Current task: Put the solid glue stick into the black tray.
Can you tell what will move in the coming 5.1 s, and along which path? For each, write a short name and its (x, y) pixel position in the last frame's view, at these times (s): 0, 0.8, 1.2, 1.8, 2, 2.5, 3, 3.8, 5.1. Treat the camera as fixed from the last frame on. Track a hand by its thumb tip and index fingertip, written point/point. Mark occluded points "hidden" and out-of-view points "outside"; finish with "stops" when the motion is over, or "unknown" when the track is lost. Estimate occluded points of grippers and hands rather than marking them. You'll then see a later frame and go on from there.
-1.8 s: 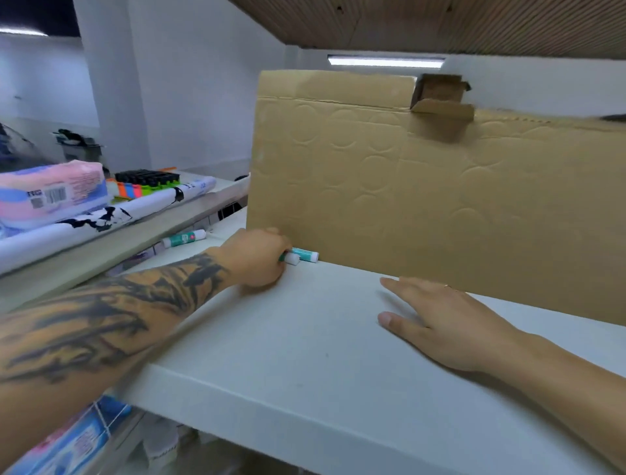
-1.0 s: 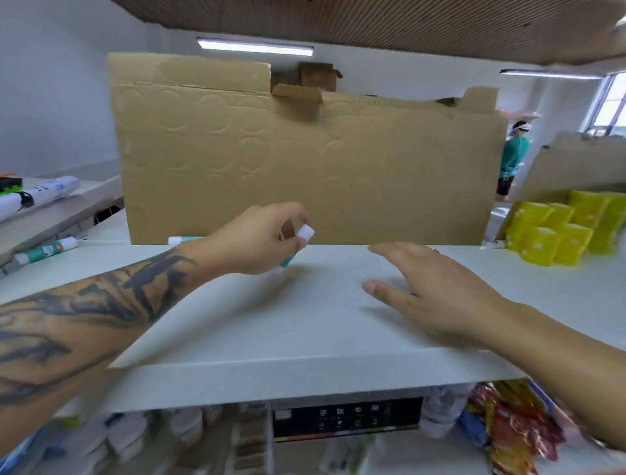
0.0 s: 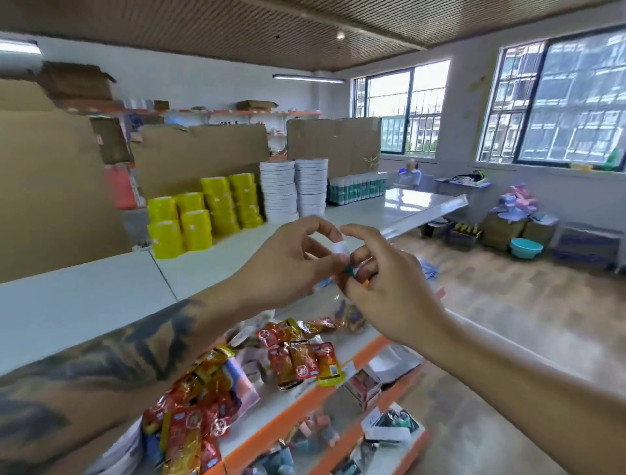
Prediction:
green and white glue stick: (345, 260) (371, 195) (348, 187) (337, 182) (337, 185) (338, 184) (341, 183) hidden hidden
left hand: (349, 255)/(342, 243) (349, 224)/(342, 215) (348, 212)/(339, 213) (358, 213)/(347, 205) (357, 214)/(347, 206) (358, 213)/(346, 207) (358, 214)/(347, 206) (349, 203)/(331, 203) outside
right hand: (339, 278)/(338, 229) (366, 194)/(369, 185) (346, 182)/(352, 178) (331, 183)/(334, 180) (330, 181)/(331, 178) (331, 177)/(329, 177) (332, 176)/(330, 177) (335, 181)/(336, 177) outside

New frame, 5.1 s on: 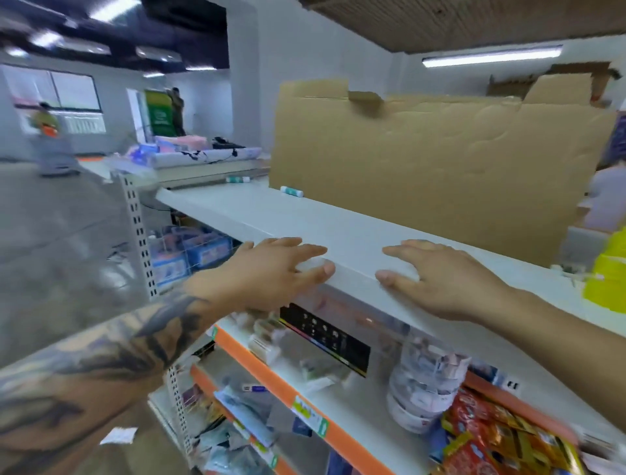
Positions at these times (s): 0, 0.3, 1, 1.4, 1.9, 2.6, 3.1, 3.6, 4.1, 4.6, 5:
green and white glue stick: (291, 191) (291, 191) (288, 189) (295, 195) (406, 209) hidden outside outside outside outside hidden
left hand: (336, 262)/(328, 246) (271, 215)/(271, 206) (286, 192)/(289, 188) (293, 196)/(291, 195) (410, 212)/(412, 211) unknown
right hand: (380, 269)/(382, 244) (308, 223)/(313, 208) (296, 198)/(306, 190) (302, 195)/(316, 190) (414, 200)/(414, 200) unknown

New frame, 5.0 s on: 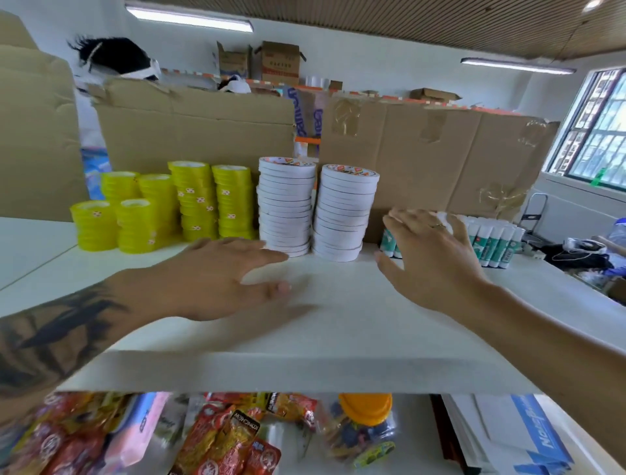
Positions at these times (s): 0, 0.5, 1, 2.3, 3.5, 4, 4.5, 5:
green and white glue stick: outside outside outside outside outside (420, 214) (392, 199) (388, 217)
left hand: (287, 285)/(289, 253) outside outside outside (76, 427)/(168, 360) (385, 305)/(380, 270) (369, 290)/(353, 273) (366, 292)/(351, 271)
right hand: (380, 250)/(389, 218) outside outside outside outside/(51, 456) (428, 202)/(441, 197) (397, 192)/(397, 185) (392, 212)/(390, 209)

